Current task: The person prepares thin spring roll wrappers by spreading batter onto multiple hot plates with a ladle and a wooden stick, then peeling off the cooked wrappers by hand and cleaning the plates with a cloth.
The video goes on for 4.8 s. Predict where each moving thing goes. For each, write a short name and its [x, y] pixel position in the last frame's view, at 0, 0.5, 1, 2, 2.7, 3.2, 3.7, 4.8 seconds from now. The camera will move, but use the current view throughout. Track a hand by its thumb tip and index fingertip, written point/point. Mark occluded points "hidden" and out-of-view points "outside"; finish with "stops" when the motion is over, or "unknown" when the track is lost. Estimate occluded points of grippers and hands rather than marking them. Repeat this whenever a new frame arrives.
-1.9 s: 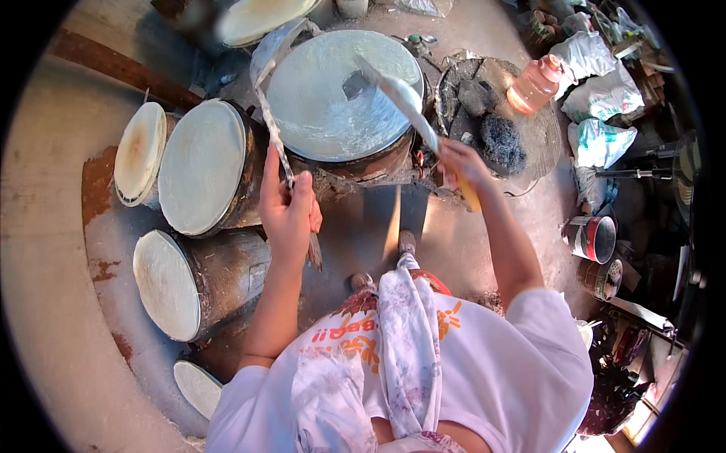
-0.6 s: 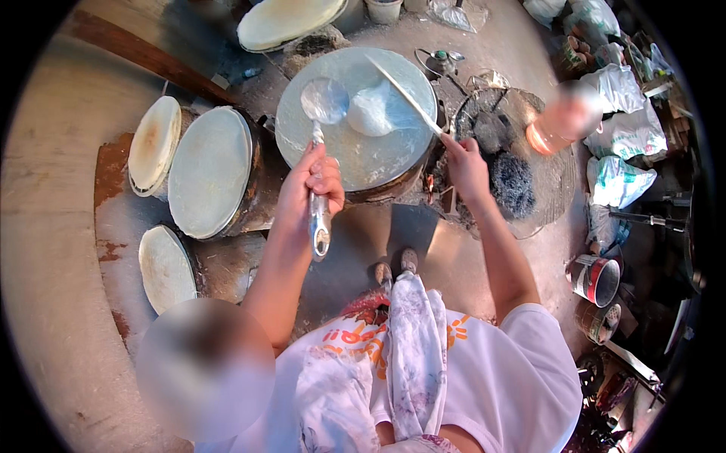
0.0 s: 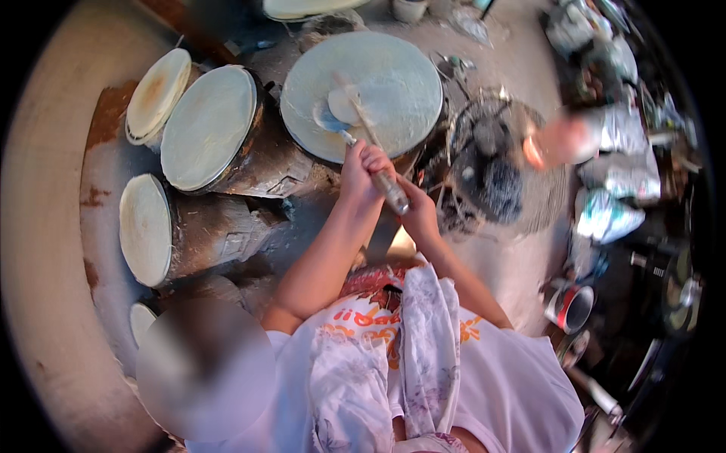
metal ladle: [353, 145] [303, 174] outside hidden hidden hidden hidden hidden
long flat spreader with wooden handle: [369, 130] [416, 120] [276, 290] [178, 358] [100, 297] [105, 277] [107, 227] [102, 271]
thin round spring roll wrapper: [142, 324] [142, 324] [142, 324] [142, 324] [109, 354] [108, 338] [112, 277] [70, 225]
thin round spring roll wrapper: [145, 229] [145, 229] [145, 229] [145, 229] [145, 229] [145, 229] [145, 229] [94, 235]
left hand: [362, 137]/[361, 155] [297, 193]/[304, 215] outside [197, 373]/[197, 378] [135, 368]/[138, 373] [146, 340]/[140, 337] [159, 269]/[154, 265] [109, 266]/[106, 259]
right hand: [394, 195]/[395, 176] [471, 163]/[460, 147] [318, 279]/[301, 274] [159, 322]/[157, 327] [113, 302]/[113, 297] [113, 291]/[122, 286] [129, 234]/[128, 224] [116, 218]/[109, 218]

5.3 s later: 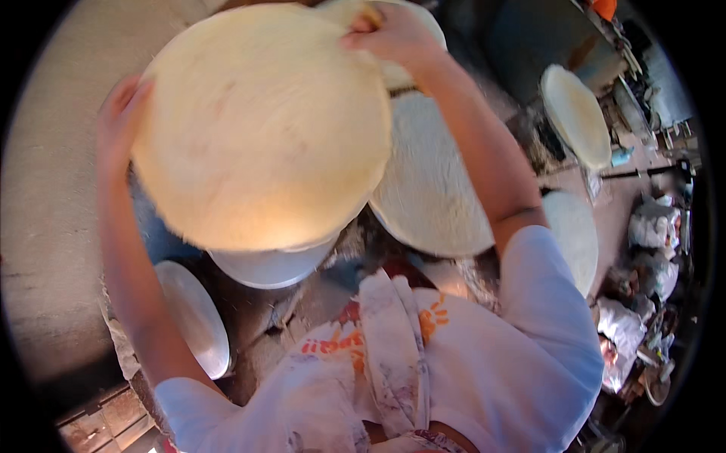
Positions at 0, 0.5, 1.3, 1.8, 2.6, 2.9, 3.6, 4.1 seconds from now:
long flat spreader with wooden handle: [369, 16] [441, 6] [305, 70] outside outside outside outside outside
thin round spring roll wrapper: [263, 127] [365, 29] [359, 48] stops
left hand: [135, 92]/[136, 88] [333, 63]/[339, 55] [292, 378]/[289, 376] [339, 449]/outside outside outside outside outside
right hand: [348, 36]/[360, 30] [432, 31]/[432, 33] [376, 132]/[365, 127] [313, 451]/outside outside outside outside outside

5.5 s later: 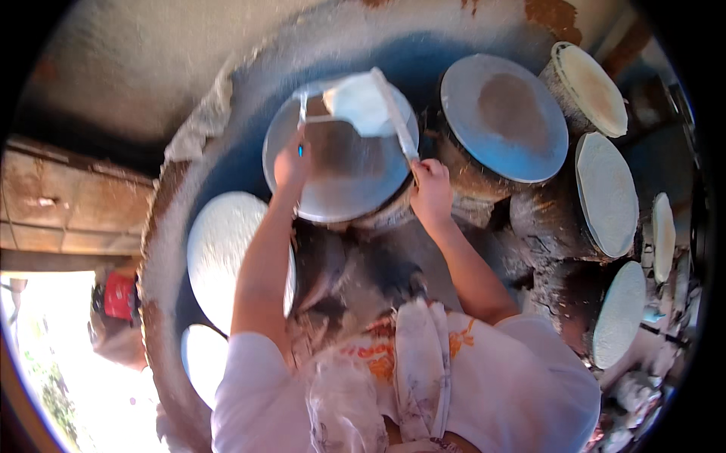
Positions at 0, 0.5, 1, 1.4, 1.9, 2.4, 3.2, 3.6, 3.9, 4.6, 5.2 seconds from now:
metal ladle: [302, 125] [263, 170] [265, 174] [273, 174] [264, 189] [272, 211] [346, 245] [343, 248] [258, 294] [261, 316] [377, 173]
long flat spreader with wooden handle: [396, 119] [358, 133] [336, 130] [342, 105] [353, 89] [308, 123] [352, 156] [398, 168] [318, 236] [386, 226] [384, 149]
left hand: [304, 143]/[299, 122] [262, 165]/[267, 164] [260, 174]/[260, 174] [266, 173]/[261, 163] [268, 193]/[254, 186] [281, 204]/[255, 210] [373, 246]/[338, 242] [364, 253]/[328, 240] [257, 297]/[236, 269] [289, 332]/[250, 298] [391, 182]/[365, 151]
right hand: [411, 182]/[404, 161] [379, 165]/[371, 149] [369, 161]/[358, 151] [383, 122]/[371, 119] [398, 111]/[387, 106] [365, 108]/[352, 109] [415, 121]/[398, 124] [466, 164]/[452, 159] [334, 248]/[333, 239] [411, 245]/[407, 228] [436, 178]/[427, 163]

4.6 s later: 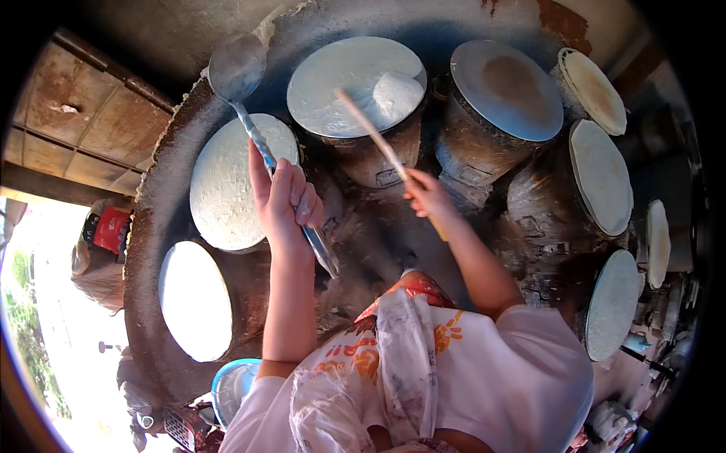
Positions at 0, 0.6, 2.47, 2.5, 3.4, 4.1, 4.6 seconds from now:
metal ladle: [263, 147] [384, 71] [486, 42] [505, 49] [528, 61] [504, 31] [503, 35]
long flat spreader with wooden handle: [386, 153] [393, 88] [522, 179] [541, 151] [555, 106] [535, 84] [513, 63]
left hand: [284, 163]/[258, 135] [395, 75]/[377, 59] [483, 24]/[480, 39] [504, 30]/[499, 40] [527, 58]/[521, 61] [500, 32]/[504, 24] [506, 38]/[499, 25]
right hand: [407, 172]/[405, 161] [436, 119]/[429, 108] [524, 209]/[523, 191] [535, 197]/[537, 182] [545, 148]/[549, 134] [536, 120]/[535, 109] [527, 104]/[522, 93]

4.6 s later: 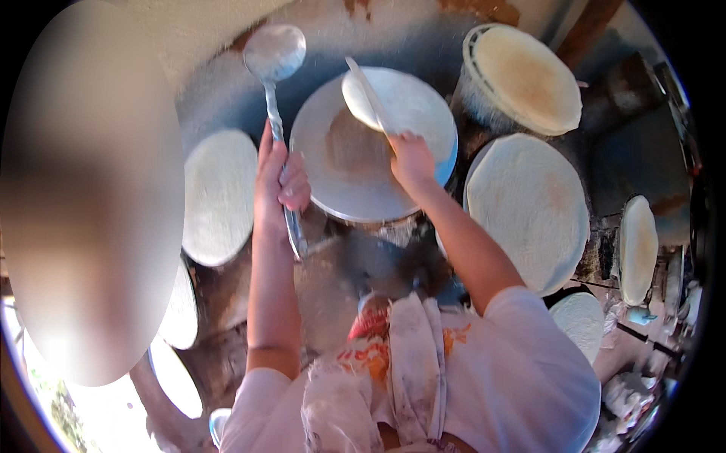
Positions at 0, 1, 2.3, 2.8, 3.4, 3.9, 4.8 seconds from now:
metal ladle: [278, 130] [325, 107] [349, 245] [327, 341] [147, 356] [166, 350] [415, 249]
long flat spreader with wooden handle: [373, 104] [357, 131] [426, 130] [401, 201] [358, 221] [400, 229] [465, 183]
left hand: [277, 138]/[276, 111] [288, 161]/[273, 136] [327, 253]/[303, 236] [321, 269]/[301, 229] [199, 279]/[188, 241] [214, 273]/[200, 228] [371, 200]/[367, 158]
right hand: [400, 155]/[393, 141] [414, 152]/[400, 146] [463, 156]/[449, 145] [452, 221]/[441, 210] [353, 241]/[361, 231] [403, 250]/[406, 241] [453, 216]/[460, 202]

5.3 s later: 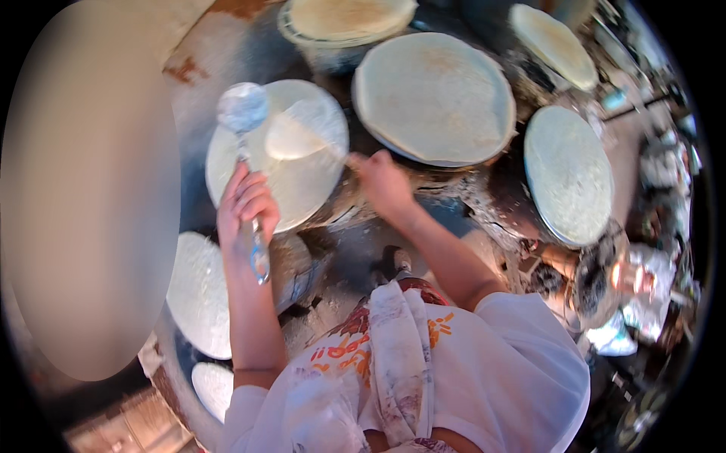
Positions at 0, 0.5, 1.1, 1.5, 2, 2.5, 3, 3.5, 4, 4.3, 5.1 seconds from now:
metal ladle: [246, 170] [250, 221] [241, 383] outside outside outside outside outside hidden hidden hidden
long flat spreader with wooden handle: [323, 143] [347, 174] [331, 286] [324, 341] outside outside outside outside [203, 443] [495, 49] [549, 70]
thin round spring roll wrapper: outside outside outside outside outside outside outside outside [274, 432] [399, 129] [456, 82]
left hand: [242, 162]/[238, 187] [269, 176]/[271, 187] [263, 257]/[281, 278] outside [387, 447]/[385, 441] outside outside outside [339, 447]/[325, 449] [388, 239]/[402, 221] [463, 136]/[465, 130]
right hand: [369, 175]/[359, 158] [378, 206]/[370, 194] [358, 206]/[347, 194] [372, 317]/[354, 318] [298, 450]/[292, 443] [284, 452]/[279, 449] outside outside/[261, 451] [270, 426]/[263, 420] [491, 105]/[492, 98] [542, 95]/[547, 101]

